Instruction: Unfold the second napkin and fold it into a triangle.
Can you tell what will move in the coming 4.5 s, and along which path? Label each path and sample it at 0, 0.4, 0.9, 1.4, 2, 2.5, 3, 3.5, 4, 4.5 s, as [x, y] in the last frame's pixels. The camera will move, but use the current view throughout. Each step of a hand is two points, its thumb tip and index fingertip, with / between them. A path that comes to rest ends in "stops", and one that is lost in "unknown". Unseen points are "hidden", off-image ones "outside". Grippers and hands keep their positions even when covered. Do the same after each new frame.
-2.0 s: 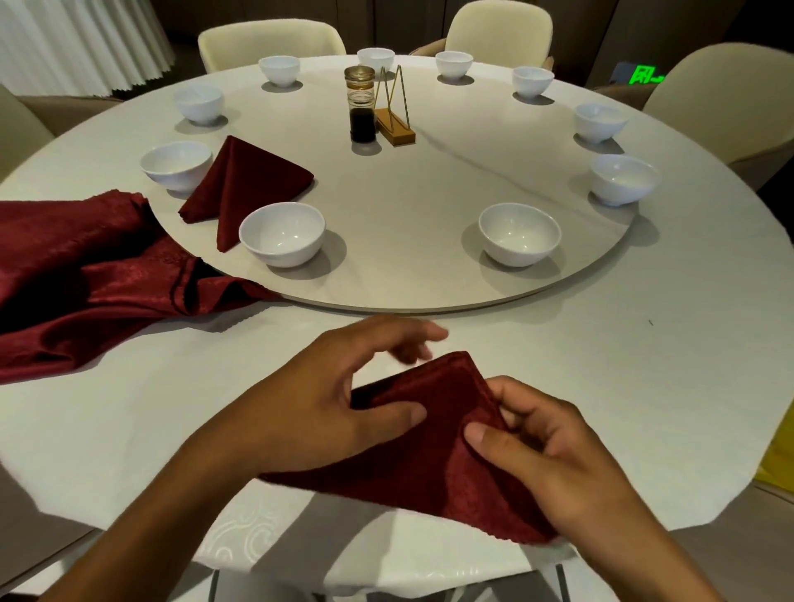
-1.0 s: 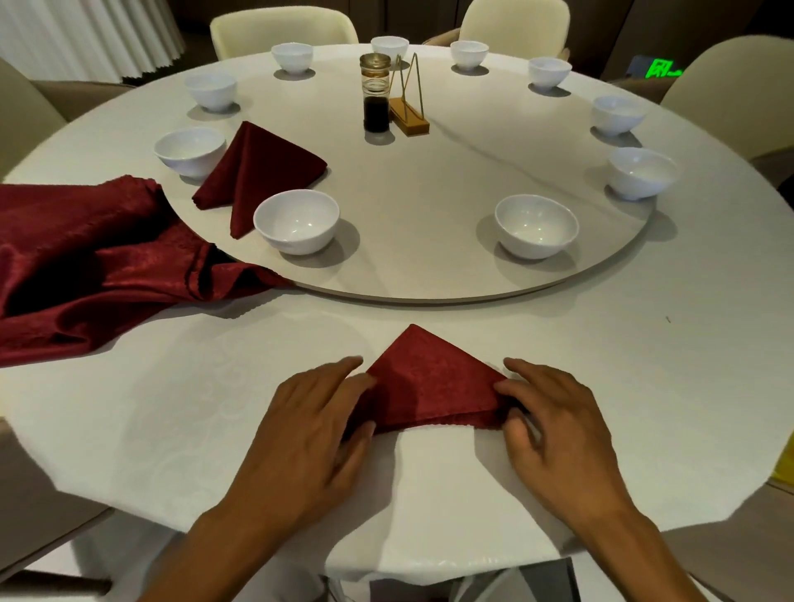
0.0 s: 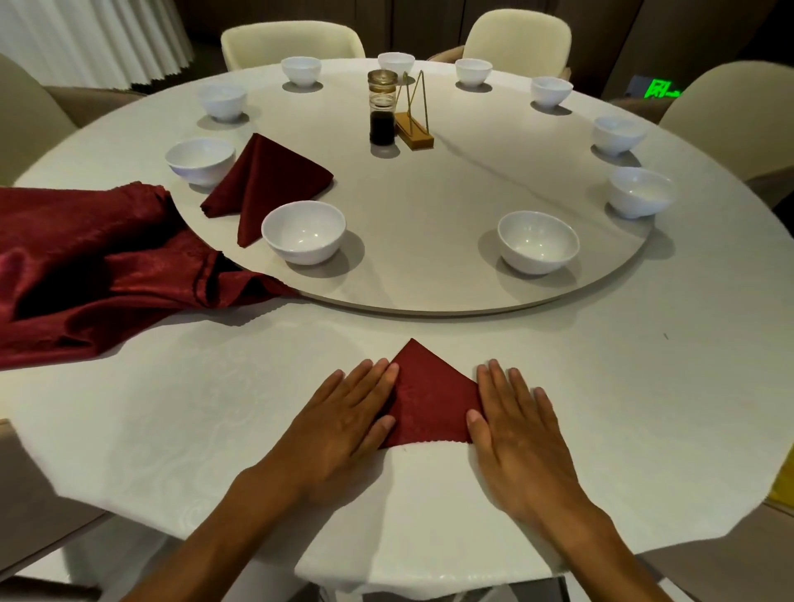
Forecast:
dark red cloth napkin: [426, 401] [423, 410] [435, 375] [446, 432] [444, 422] [446, 423] [475, 347] [421, 243] [423, 219] [260, 182]
left hand: [390, 412]/[395, 357] [404, 384]/[398, 381] [478, 433]/[478, 401] [401, 413]/[417, 384] [403, 429]/[410, 383] [388, 426]/[388, 367] [388, 349]/[383, 296] [414, 266]/[404, 265] [405, 264]/[395, 239] [450, 332]/[445, 292]
right hand: [483, 412]/[492, 360] [480, 401]/[487, 352] [440, 383]/[429, 362] [466, 380]/[444, 375] [499, 429]/[492, 376] [438, 386]/[443, 379] [469, 316]/[463, 299] [419, 217]/[447, 208] [442, 262]/[457, 259] [508, 331]/[509, 332]

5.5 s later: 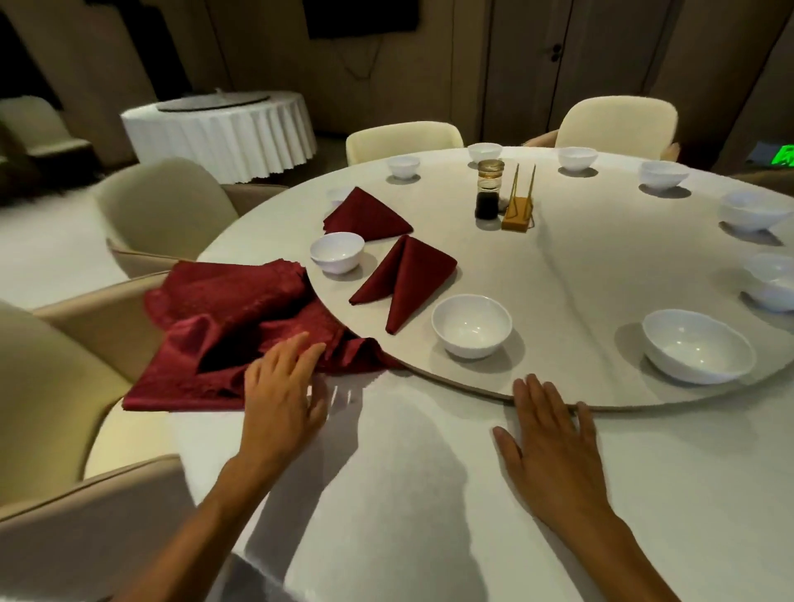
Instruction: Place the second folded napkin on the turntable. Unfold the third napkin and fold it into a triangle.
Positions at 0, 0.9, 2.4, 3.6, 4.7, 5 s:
dark red cloth napkin: hidden [329, 364] [366, 400] [387, 419] [370, 427] [377, 423]
crumpled dark red cloth napkin: [230, 354] [220, 371] [262, 395] [277, 400] [255, 417] [260, 417]
round white turntable: [546, 258] [529, 252] stops
left hand: [313, 381]/[306, 349] [263, 403]/[275, 391] [297, 433]/[277, 442] [293, 394]/[294, 395] [280, 402]/[275, 408] [281, 386]/[276, 393]
right hand: [499, 421]/[524, 376] [324, 410]/[328, 397] [321, 452]/[312, 426] [296, 423]/[308, 402] [269, 428]/[278, 445] [295, 426]/[290, 442]

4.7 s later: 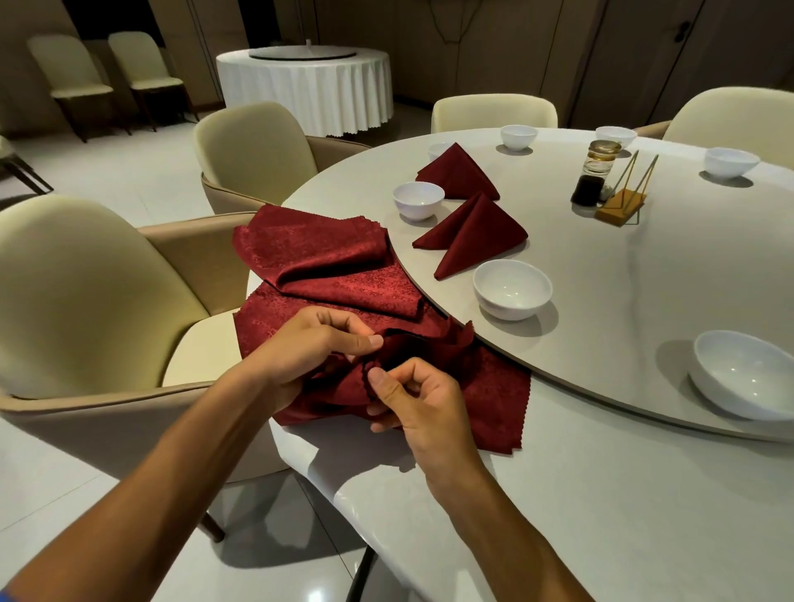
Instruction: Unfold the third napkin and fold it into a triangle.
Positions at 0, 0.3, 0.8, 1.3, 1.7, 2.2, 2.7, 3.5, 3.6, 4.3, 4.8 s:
dark red cloth napkin: [465, 391] [470, 389] [432, 397] [427, 416] [432, 428] [422, 406] [425, 448] [550, 519] [547, 511] [572, 547] [570, 541]
crumpled dark red cloth napkin: [347, 360] [352, 360] [308, 360] [322, 370] [324, 380] [375, 263] [366, 284] stops
left hand: [385, 349]/[377, 354] [383, 334]/[378, 340] [409, 373]/[401, 343] [393, 401]/[383, 392] [399, 448]/[403, 430] [332, 221]/[334, 207] [379, 347]/[366, 341] [604, 443]/[588, 372] [609, 458]/[589, 375] [630, 454]/[617, 381] [511, 419]/[509, 381]
right hand: [370, 371]/[375, 389] [393, 375]/[385, 389] [448, 425]/[450, 410] [454, 451]/[451, 434] [474, 475]/[470, 461] [499, 487]/[506, 495] [525, 509]/[541, 455] [773, 447]/[770, 424] [776, 455]/[782, 427] outside [697, 460]/[716, 439]

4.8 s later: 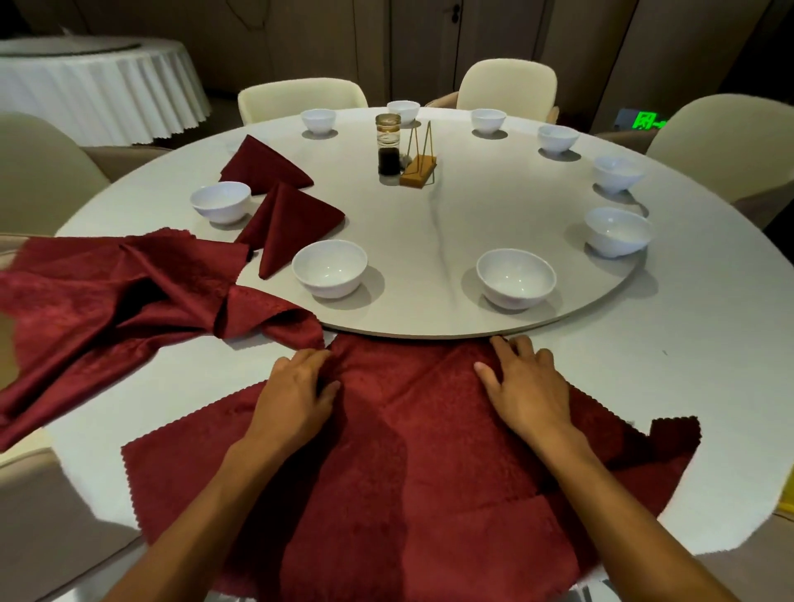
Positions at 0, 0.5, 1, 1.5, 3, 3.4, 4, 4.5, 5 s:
dark red cloth napkin: [409, 465] [415, 475] [399, 396] [410, 410] [417, 436] [435, 409] [426, 426] [423, 419] [416, 413]
left hand: [337, 383]/[330, 350] [309, 389]/[316, 367] [362, 396]/[355, 356] [374, 424]/[364, 382] [339, 586]/[320, 593] [384, 415]/[375, 367] [356, 391]/[347, 378] [343, 353]/[339, 351] [328, 348]/[335, 339]
right hand: [481, 361]/[495, 340] [523, 365]/[521, 364] [456, 382]/[454, 346] [544, 359]/[553, 328] outside/[549, 601] [551, 392]/[543, 367] [450, 362]/[457, 324] [429, 324]/[438, 297] [428, 320]/[438, 294]

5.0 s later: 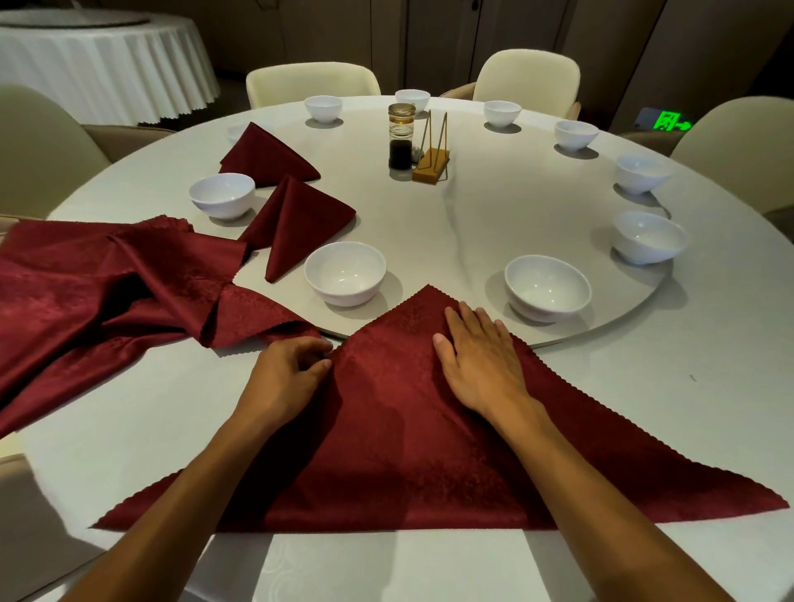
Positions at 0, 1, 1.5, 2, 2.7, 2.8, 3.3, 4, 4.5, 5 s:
dark red cloth napkin: [422, 434] [429, 425] [425, 425] [438, 429] [440, 429] [440, 432] [447, 441] [477, 426] [470, 435] [468, 435]
left hand: [330, 358]/[337, 348] [451, 511]/[448, 462] [463, 519]/[457, 465] [472, 515]/[470, 454] [149, 543]/[157, 465] [140, 531]/[160, 470] [197, 377]/[212, 360] [401, 307]/[398, 283] [330, 390]/[322, 362] [321, 404]/[321, 390]
right hand: [439, 333]/[451, 304] [475, 499]/[473, 453] [527, 525]/[527, 463] [501, 499]/[507, 435] [468, 510]/[479, 441] [468, 511]/[476, 441] [365, 540]/[390, 486] [446, 518]/[451, 514] [461, 514]/[454, 516] [463, 523]/[461, 504]

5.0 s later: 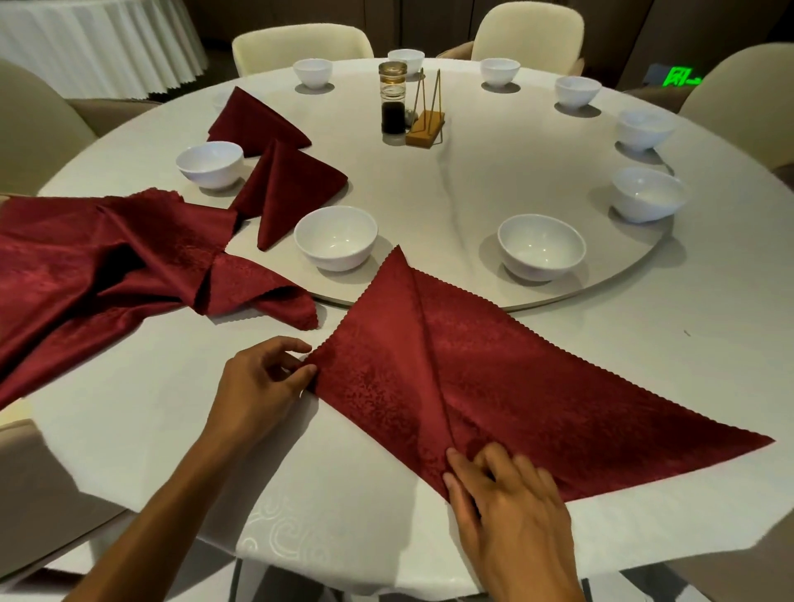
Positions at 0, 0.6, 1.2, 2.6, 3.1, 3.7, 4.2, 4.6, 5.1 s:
dark red cloth napkin: [459, 391] [458, 389] [456, 388] [453, 379] [418, 369] [407, 371] [414, 371] stops
left hand: [315, 366]/[315, 352] [361, 394]/[371, 384] [409, 509]/[404, 441] [471, 517]/[457, 450] [478, 528]/[469, 466] [431, 495]/[428, 469] [428, 491]/[425, 478] [379, 520]/[393, 463] [410, 504]/[435, 445]
right hand: [453, 471]/[452, 456] [457, 476]/[453, 457] [456, 476]/[455, 458] [559, 264]/[555, 254] [412, 276]/[412, 261] [473, 371]/[457, 351] [485, 416]/[476, 367] [435, 514]/[421, 443] [453, 493]/[441, 421]

